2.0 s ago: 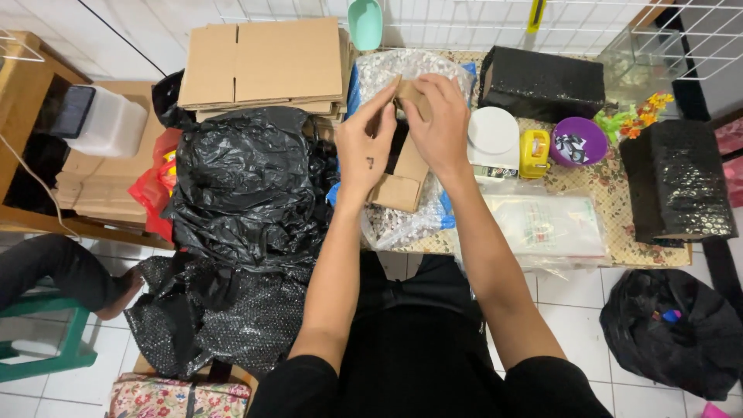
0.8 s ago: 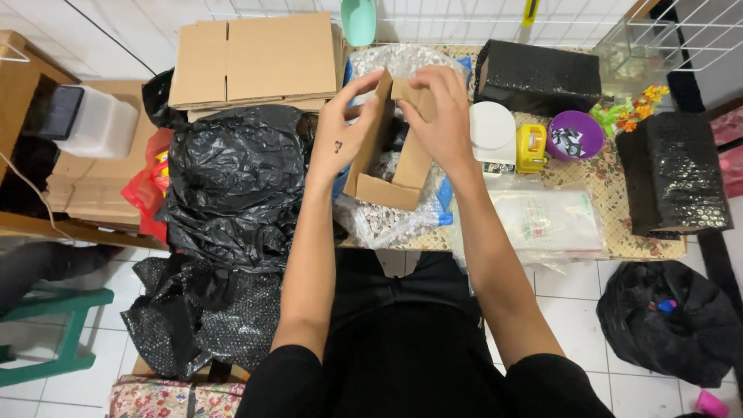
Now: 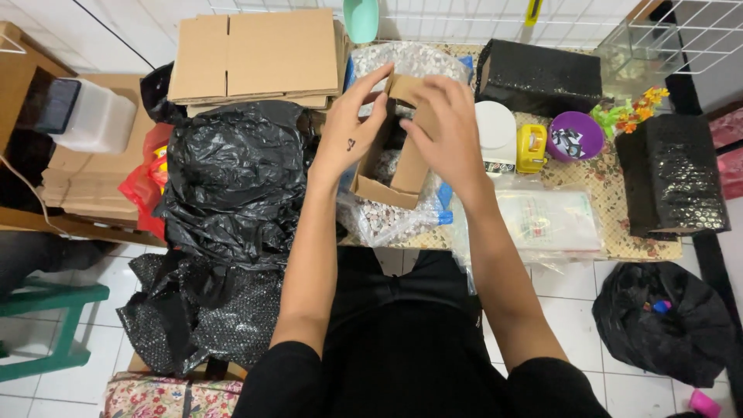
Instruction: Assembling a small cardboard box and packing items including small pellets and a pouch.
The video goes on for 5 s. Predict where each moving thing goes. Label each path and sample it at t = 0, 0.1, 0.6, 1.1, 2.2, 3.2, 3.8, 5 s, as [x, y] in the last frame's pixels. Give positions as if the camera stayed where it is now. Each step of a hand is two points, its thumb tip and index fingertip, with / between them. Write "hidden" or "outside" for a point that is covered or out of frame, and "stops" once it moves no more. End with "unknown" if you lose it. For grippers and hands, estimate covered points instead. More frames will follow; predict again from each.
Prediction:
small cardboard box: [397, 142] [399, 140] [398, 140] [402, 141] [406, 140] [410, 140] [408, 141] [426, 102]
left hand: [385, 95]/[394, 63] [384, 98]/[395, 62] [387, 106]/[414, 79] [394, 111]/[416, 92] [410, 176]/[404, 119] [378, 136]/[375, 104] [394, 101]/[397, 74] [410, 156]/[432, 132]
right hand: [402, 119]/[412, 92] [400, 110]/[409, 79] [421, 78]/[421, 78] [423, 79]/[421, 77] [406, 100]/[414, 84] [442, 116]/[469, 79] [434, 135]/[455, 97] [520, 130]/[508, 94]

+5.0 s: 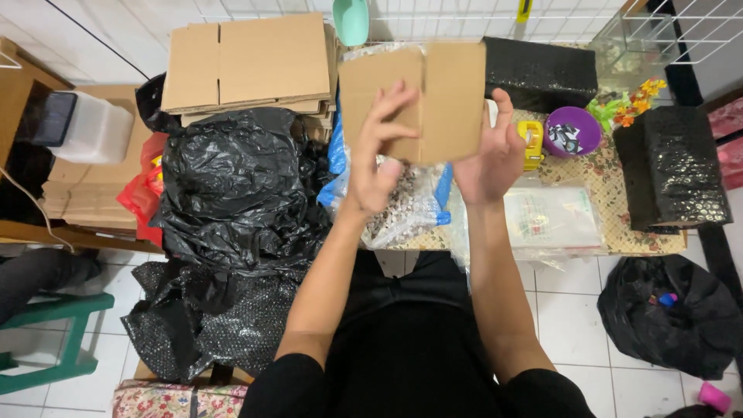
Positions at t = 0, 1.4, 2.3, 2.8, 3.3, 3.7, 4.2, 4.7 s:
small cardboard box: [416, 104] [358, 112] [374, 122] [412, 119] [420, 123] [412, 123] [417, 117] [409, 124]
black plastic-wrapped pouch: hidden [418, 135] [476, 118] [448, 116] [414, 140] [408, 137] [411, 139] [409, 150]
left hand: [399, 161]/[421, 136] [330, 150]/[338, 138] [338, 145]/[333, 121] [395, 145]/[374, 117] [399, 152]/[371, 121] [389, 151]/[366, 121] [403, 135]/[417, 114] [392, 144]/[391, 132]
right hand: [512, 130]/[499, 93] [412, 140]/[408, 116] [471, 118]/[475, 112] [431, 132]/[450, 103] [410, 149]/[415, 121] [405, 145]/[409, 117] [408, 157]/[413, 141] [405, 161]/[412, 146]

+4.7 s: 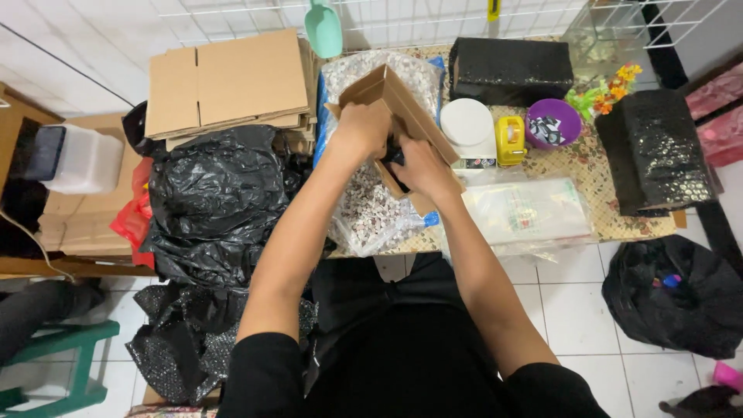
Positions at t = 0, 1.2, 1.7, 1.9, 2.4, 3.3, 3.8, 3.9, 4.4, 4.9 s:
small black-and-white sticker: hidden hidden hidden hidden hidden hidden [558, 125] [558, 125] [544, 121] [473, 114]
left hand: [377, 151]/[375, 140] [386, 138]/[383, 128] [329, 136]/[328, 116] [327, 136]/[312, 110] [346, 132]/[333, 115] [345, 134]/[334, 115] [344, 135]/[335, 116] [345, 134]/[335, 115] [345, 135]/[336, 115] [341, 139]/[324, 119]
right hand: [389, 168]/[395, 153] [393, 165]/[397, 139] [397, 158]/[399, 146] [426, 153]/[417, 144] [537, 134]/[541, 131] [546, 131]/[547, 120] [552, 127]/[557, 118] [550, 128]/[555, 118] [542, 123]/[555, 117] [478, 119]/[484, 110]

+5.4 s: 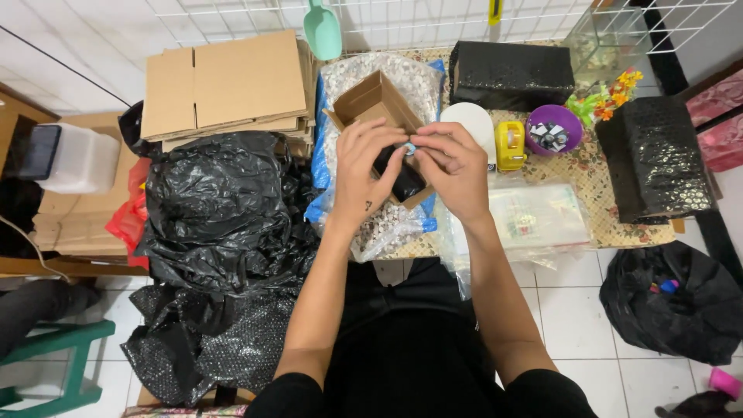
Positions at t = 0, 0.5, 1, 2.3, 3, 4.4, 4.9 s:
small black-and-white sticker: [410, 147] [411, 150] [415, 164] [418, 151] [415, 156] [386, 158] [389, 163]
left hand: [407, 150]/[408, 141] [403, 154]/[405, 146] [415, 163]/[415, 135] [413, 157]/[414, 146] [415, 165]/[414, 148] [354, 154]/[361, 132] [354, 153]/[357, 131]
right hand: [416, 150]/[412, 135] [415, 156]/[414, 136] [423, 157]/[421, 140] [419, 161]/[429, 141] [417, 160]/[419, 147] [394, 156]/[386, 157] [395, 168]/[388, 157]

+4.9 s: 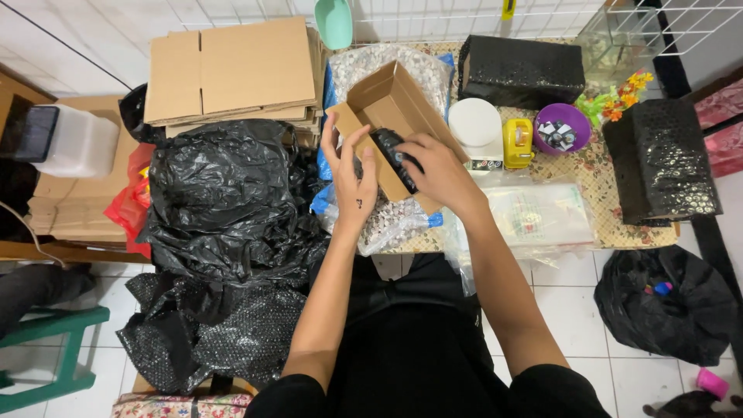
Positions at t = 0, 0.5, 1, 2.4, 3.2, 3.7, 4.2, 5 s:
small cardboard box: [397, 130] [402, 134] [395, 115] [393, 120] [381, 129] [379, 128] [385, 125] [390, 127]
left hand: [366, 146]/[370, 124] [345, 138]/[332, 99] [336, 126]/[339, 112] [375, 149]/[362, 127] [352, 137]/[346, 106] [329, 122]/[342, 110] [340, 120]/[352, 112] [344, 119]/[347, 118]
right hand: [405, 163]/[398, 151] [473, 181]/[488, 139] [446, 108]/[446, 97] [436, 88]/[441, 91] [420, 98]/[424, 98] [415, 93]/[419, 88] [419, 89]/[426, 88] [429, 85]/[421, 70]

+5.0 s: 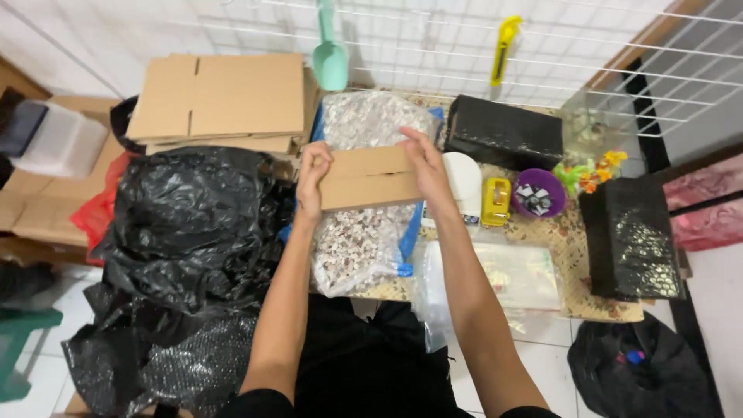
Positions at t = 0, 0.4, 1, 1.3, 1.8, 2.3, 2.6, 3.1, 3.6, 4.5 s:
left hand: [324, 163]/[327, 162] [330, 165]/[333, 170] [387, 168]/[394, 145] [387, 166]/[391, 146] [383, 163]/[395, 146] [361, 168]/[378, 161] [370, 176]/[375, 159] [375, 186]/[369, 170] [379, 173]/[380, 161] [407, 178]/[407, 177]
right hand: [410, 142]/[404, 126] [412, 144]/[405, 133] [409, 151]/[420, 136] [411, 148]/[416, 136] [411, 149]/[416, 133] [395, 189]/[405, 162] [392, 205]/[403, 201] [386, 186]/[428, 148] [413, 168]/[435, 148] [430, 180]/[427, 173]

